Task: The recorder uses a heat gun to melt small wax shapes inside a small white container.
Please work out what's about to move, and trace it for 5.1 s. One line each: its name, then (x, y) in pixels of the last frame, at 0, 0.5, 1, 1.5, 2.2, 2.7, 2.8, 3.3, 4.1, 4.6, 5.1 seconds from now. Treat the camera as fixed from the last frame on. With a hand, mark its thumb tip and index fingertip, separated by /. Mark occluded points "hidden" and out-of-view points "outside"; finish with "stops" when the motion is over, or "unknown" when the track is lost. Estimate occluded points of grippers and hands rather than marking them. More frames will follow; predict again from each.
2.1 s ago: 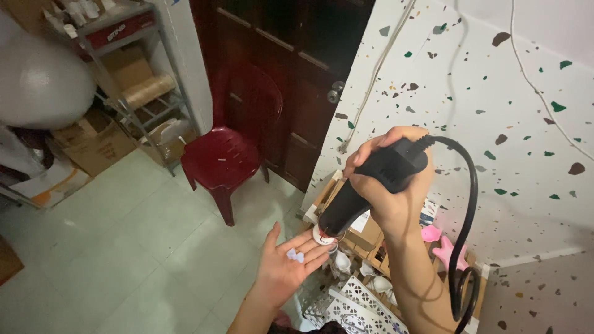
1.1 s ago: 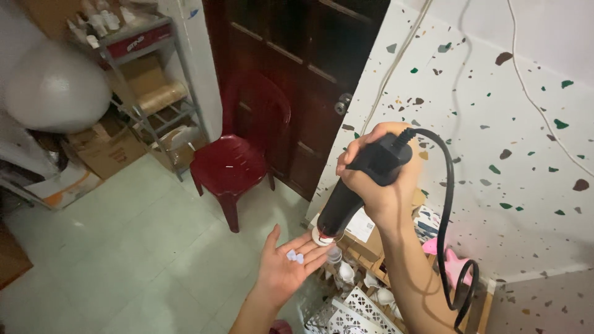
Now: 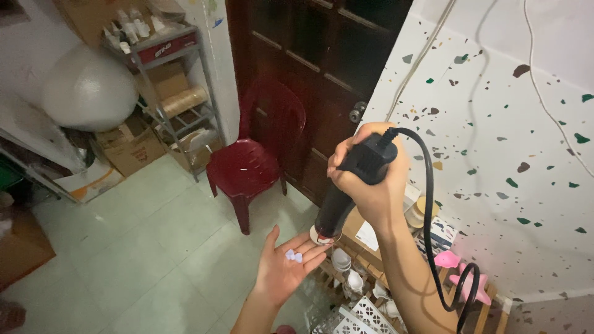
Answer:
black heat gun: (351, 184) (347, 185) (348, 189) (350, 187) (349, 184) (347, 182) (347, 182) (349, 179) (352, 178) (368, 178) (508, 268)
white tealight candle: (320, 237) (320, 239) (323, 241) (323, 239) (323, 239) (322, 239) (322, 238) (321, 238) (322, 236) (328, 236) (351, 241)
lavender wax heart: (298, 258) (297, 261) (301, 261) (302, 261) (301, 261) (301, 260) (300, 260) (300, 259) (301, 257) (307, 258) (325, 260)
lavender wax heart: (290, 254) (290, 258) (293, 258) (293, 258) (293, 258) (293, 257) (292, 257) (292, 256) (292, 254) (298, 254) (317, 256)
left hand: (277, 228)/(320, 233) (276, 230)/(318, 234) (278, 230)/(321, 236) (279, 231)/(321, 237) (279, 230)/(321, 235) (279, 230)/(321, 234) (278, 230)/(320, 235) (279, 229)/(320, 234) (280, 228)/(321, 231) (286, 228)/(325, 232) (310, 227)/(346, 237)
right hand: (335, 172)/(360, 140) (338, 168)/(357, 135) (334, 170)/(355, 139) (339, 166)/(359, 137) (336, 163)/(355, 133) (335, 162)/(354, 132) (333, 160)/(353, 131) (335, 158)/(354, 129) (336, 158)/(356, 129) (349, 159)/(373, 130) (572, 272)/(570, 267)

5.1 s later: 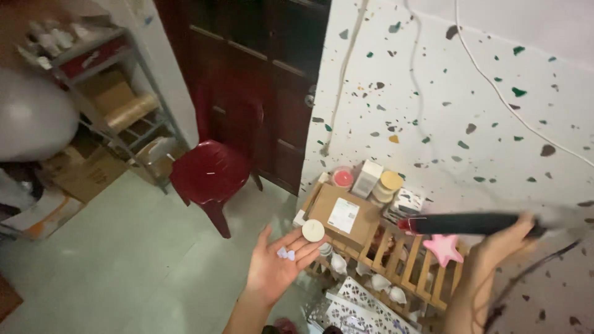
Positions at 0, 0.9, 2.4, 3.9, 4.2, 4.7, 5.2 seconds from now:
black heat gun: (469, 225) (405, 243) (388, 235) stops
white tealight candle: (314, 230) (331, 231) (311, 225) (320, 240) stops
lavender wax heart: (291, 255) (308, 257) hidden (326, 235) stops
lavender wax heart: (282, 252) (298, 254) (285, 253) (290, 266) stops
left hand: (269, 224)/(310, 227) (279, 223)/(329, 229) (261, 228)/(309, 222) (273, 232)/(320, 235) stops
right hand: (524, 218)/(522, 213) (423, 246)/(416, 244) (299, 271)/(295, 263) (328, 243)/(320, 230) (331, 228)/(323, 226) (326, 234)/(319, 231) (325, 235)/(319, 231)

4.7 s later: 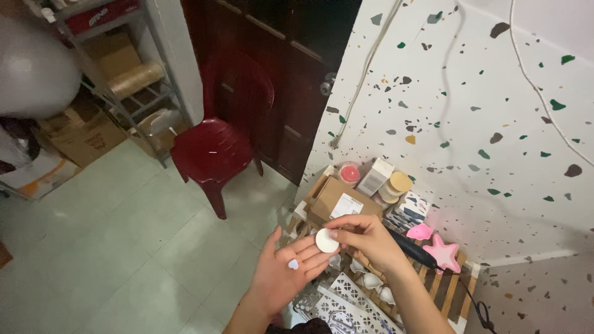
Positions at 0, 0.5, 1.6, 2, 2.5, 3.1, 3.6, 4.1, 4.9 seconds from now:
white tealight candle: (327, 240) (327, 240) (326, 228) (322, 225) (316, 223) (328, 244) stops
lavender wax heart: (332, 235) (331, 235) (329, 223) (326, 221) (319, 219) hidden hidden hidden hidden
lavender wax heart: (293, 264) (294, 264) (295, 260) (295, 270) (293, 271) (332, 246) (331, 248) (332, 246) hidden
left hand: (278, 227)/(326, 234) (275, 226)/(325, 235) (273, 223)/(322, 226) (270, 226)/(318, 224) (264, 227)/(310, 222) (284, 236)/(322, 244) (284, 232)/(329, 241) stops
right hand: (333, 234)/(326, 229) (331, 235)/(325, 230) (299, 269)/(296, 254) (299, 276)/(296, 266) (291, 280)/(296, 259) (332, 252)/(342, 214) (331, 255)/(338, 211) (330, 247)/(340, 207) (325, 248)/(329, 211)

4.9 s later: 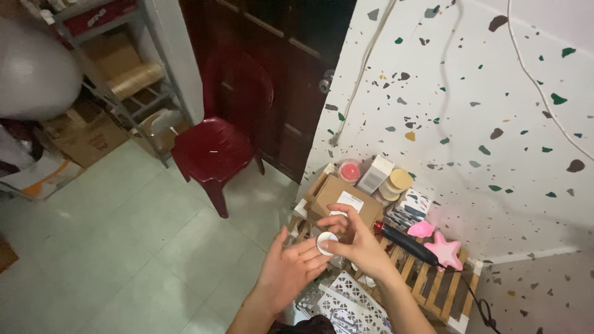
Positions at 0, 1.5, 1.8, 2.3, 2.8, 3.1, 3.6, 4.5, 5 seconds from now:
white tealight candle: (328, 243) (56, 291) outside outside outside outside outside outside outside
left hand: (284, 230)/(327, 238) (85, 285)/(96, 269) outside outside outside outside outside outside outside
right hand: (324, 246)/(327, 209) (96, 266)/(90, 248) outside outside outside outside outside outside outside

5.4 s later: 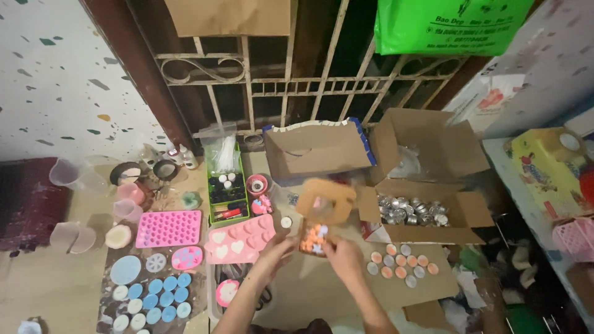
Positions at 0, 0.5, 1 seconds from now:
small cardboard box of wax shapes: (316, 237) (314, 222) (319, 227)
left hand: (291, 239)/(288, 232) (294, 224)/(307, 214) (296, 228)/(310, 217)
right hand: (325, 243)/(329, 241) (334, 231)/(341, 232) (348, 231)/(350, 225)

